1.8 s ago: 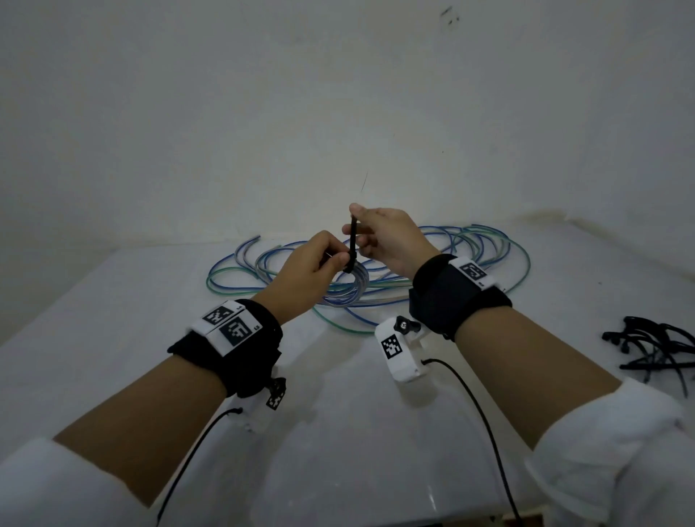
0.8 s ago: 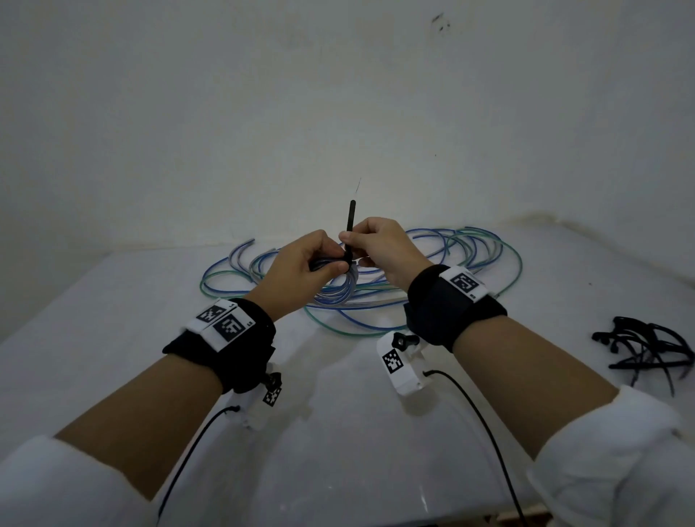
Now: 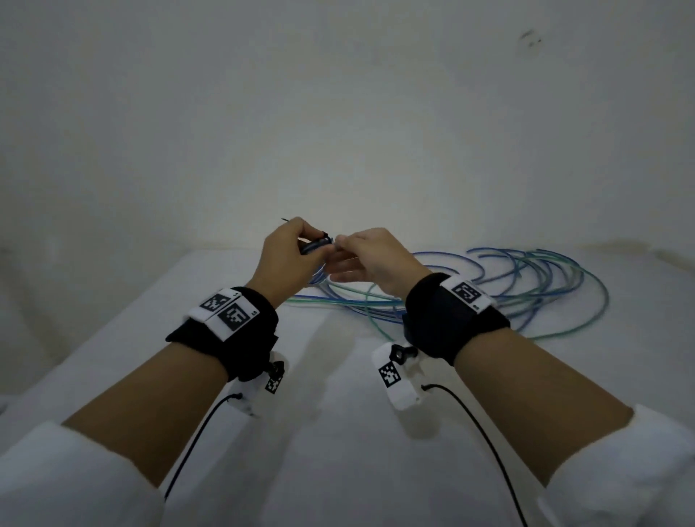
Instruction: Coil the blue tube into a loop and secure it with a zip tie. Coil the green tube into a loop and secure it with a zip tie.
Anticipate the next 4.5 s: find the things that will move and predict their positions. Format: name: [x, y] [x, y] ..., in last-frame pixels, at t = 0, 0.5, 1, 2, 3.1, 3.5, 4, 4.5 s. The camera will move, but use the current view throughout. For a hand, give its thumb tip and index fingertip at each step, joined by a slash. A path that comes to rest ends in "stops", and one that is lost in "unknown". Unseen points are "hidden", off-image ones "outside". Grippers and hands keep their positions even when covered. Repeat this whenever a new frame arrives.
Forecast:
coiled blue tube: [316, 252] [192, 280] [176, 303] [192, 312] stops
black zip tie: [317, 239] [201, 254] [187, 283] [202, 286] stops
green tube: [378, 324] [378, 324] [378, 324] [390, 336] [409, 251] [414, 260] [420, 275] [402, 242]
left hand: [331, 242]/[323, 238] [194, 269]/[194, 257] [168, 302]/[162, 305] [379, 326]/[390, 312] [382, 244]/[390, 245] [409, 257]/[419, 259] [417, 265]/[413, 287] [373, 236]/[384, 247]
right hand: [336, 240]/[329, 254] [217, 274]/[217, 273] [198, 301]/[202, 302] [428, 362]/[428, 339] [445, 277]/[439, 282] [425, 297]/[410, 289] [429, 278]/[435, 272] [465, 283]/[460, 289]

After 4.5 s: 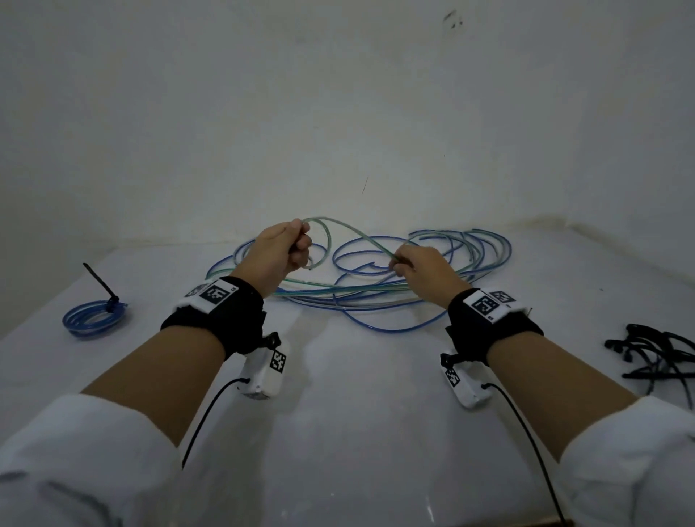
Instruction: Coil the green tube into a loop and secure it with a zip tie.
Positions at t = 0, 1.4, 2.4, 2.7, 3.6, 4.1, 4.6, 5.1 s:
green tube: [335, 226] [330, 250] [312, 231] [304, 232] [332, 249] [330, 257] [311, 218] [308, 214]
left hand: [299, 221]/[309, 232] [328, 251]/[327, 261] [283, 214]/[298, 226] [290, 210]/[307, 213] [328, 244]/[323, 262] [322, 239]/[330, 253] [295, 201]/[314, 207] [315, 222]/[314, 219]
right hand: [397, 264]/[394, 270] [354, 251]/[359, 255] [376, 262]/[371, 258] [354, 261]/[345, 263] [356, 245]/[351, 247] [357, 243]/[350, 248] [381, 269]/[359, 260] [372, 258]/[351, 254]

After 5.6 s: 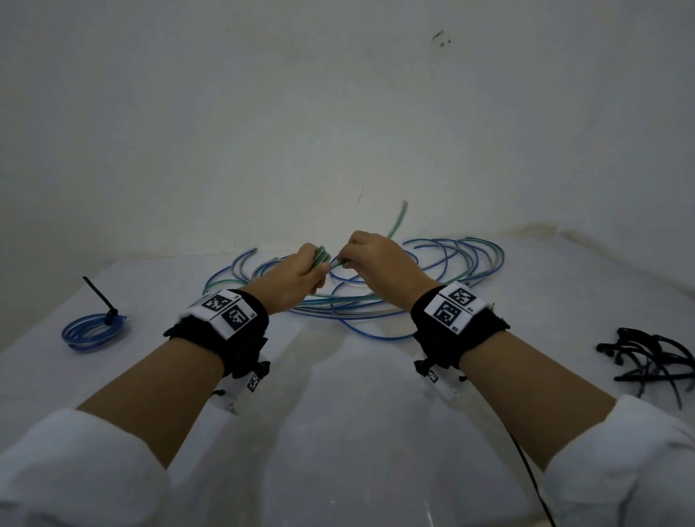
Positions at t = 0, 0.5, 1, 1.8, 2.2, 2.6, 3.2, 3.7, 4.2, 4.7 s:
green tube: [321, 259] [318, 268] [313, 248] [323, 242] [337, 240] [350, 265] [382, 274] [473, 279] [531, 291] [520, 294]
black zip tie: hidden hidden hidden hidden hidden hidden hidden hidden [632, 353] [599, 332]
left hand: [328, 260]/[319, 270] [321, 258]/[318, 273] [303, 231]/[311, 241] [324, 241]/[331, 237] [333, 245]/[335, 248] [346, 254]/[349, 262] [374, 262]/[388, 272] [465, 260]/[474, 275] [521, 269]/[529, 286] [512, 274]/[516, 290]
right hand: [353, 268]/[348, 267] [352, 260]/[349, 256] [365, 259]/[359, 253] [334, 259]/[340, 258] [339, 258]/[344, 260] [355, 262]/[350, 244] [391, 262]/[391, 255] [484, 265]/[488, 261] [661, 350]/[631, 352] [626, 329]/[622, 332]

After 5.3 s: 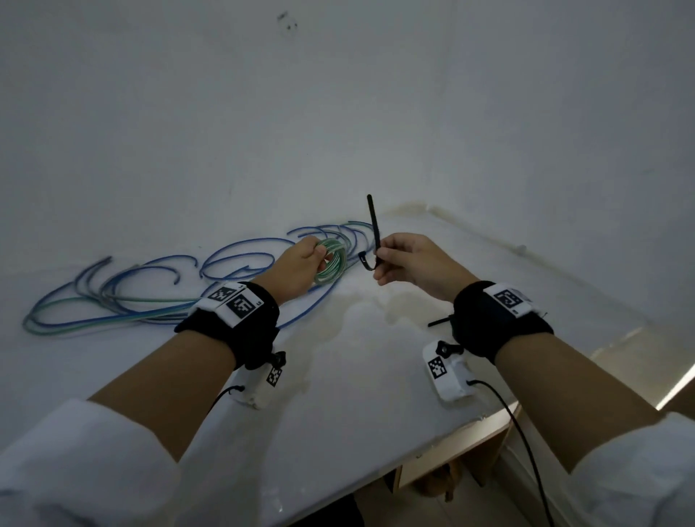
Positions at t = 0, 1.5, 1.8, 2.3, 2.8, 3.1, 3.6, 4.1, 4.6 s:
green tube: [331, 261] [203, 260] [205, 256] [213, 259] [217, 269] [210, 272] [218, 288] [220, 302] [210, 297]
black zip tie: [374, 234] [207, 237] [210, 252] [216, 256] [226, 261] [214, 256] [229, 254] [244, 261] [227, 258]
left hand: [323, 242]/[324, 259] [192, 240]/[190, 245] [191, 243]/[189, 247] [198, 254]/[195, 256] [204, 264]/[210, 262] [206, 259]/[212, 255] [212, 268]/[228, 261] [223, 277]/[227, 280] [210, 278]/[211, 283]
right hand: [379, 251]/[377, 255] [214, 235]/[211, 247] [217, 250]/[218, 254] [222, 250]/[224, 256] [225, 248]/[220, 245] [216, 253]/[218, 246] [230, 236]/[235, 239] [246, 240]/[250, 240] [219, 232]/[224, 238]

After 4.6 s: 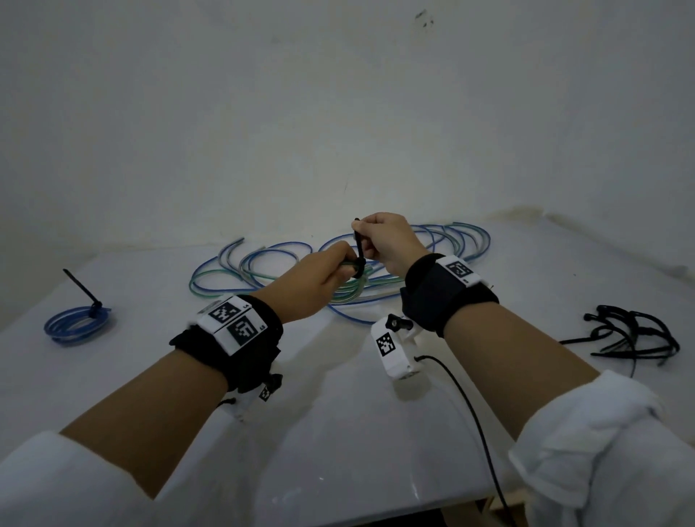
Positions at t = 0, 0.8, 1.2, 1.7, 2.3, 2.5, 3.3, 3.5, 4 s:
green tube: [347, 283] [177, 273] [55, 327] [46, 323] [221, 259] [263, 253] [287, 237] [280, 243] [279, 253]
black zip tie: [359, 249] [171, 237] [44, 285] [39, 284] [208, 231] [254, 223] [276, 209] [271, 219] [280, 226]
left hand: [350, 265]/[349, 270] [158, 262]/[165, 253] [33, 315]/[34, 312] [29, 311]/[35, 305] [221, 249]/[218, 260] [246, 239]/[257, 248] [264, 218]/[279, 222] [266, 221]/[274, 226] [272, 231]/[280, 234]
right hand: [355, 224]/[360, 230] [189, 263]/[183, 266] [69, 310]/[68, 309] [60, 302]/[60, 304] [228, 240]/[230, 231] [286, 236]/[288, 226] [327, 239]/[321, 241] [327, 223]/[323, 213] [303, 226]/[294, 225]

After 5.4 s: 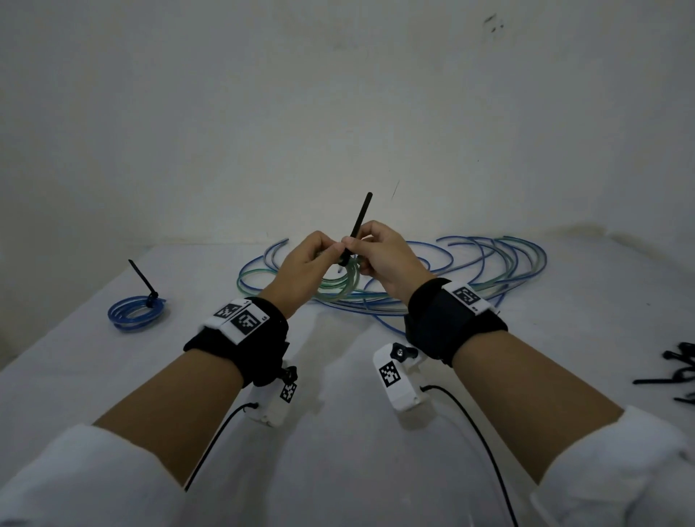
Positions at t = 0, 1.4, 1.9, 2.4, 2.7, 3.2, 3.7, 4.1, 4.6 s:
green tube: [339, 278] [346, 247] [352, 262] [350, 266] [352, 273] [348, 275] [355, 277] [356, 282] [360, 287]
black zip tie: [356, 230] [353, 213] [356, 220] [363, 239] [360, 244] [357, 236] [367, 236] [370, 234] [376, 230]
left hand: [338, 245]/[340, 254] [316, 243]/[310, 235] [300, 245]/[310, 235] [329, 244]/[334, 240] [343, 245]/[348, 240] [342, 250]/[351, 244] [349, 254]/[355, 242] [354, 254]/[363, 240] [357, 258]/[372, 248]
right hand: [344, 240]/[355, 242] [357, 237]/[358, 241] [368, 235]/[356, 237] [359, 247]/[357, 244] [358, 251]/[356, 249] [358, 244]/[359, 243] [361, 241]/[364, 242] [363, 237]/[364, 240] [368, 238]/[375, 246]

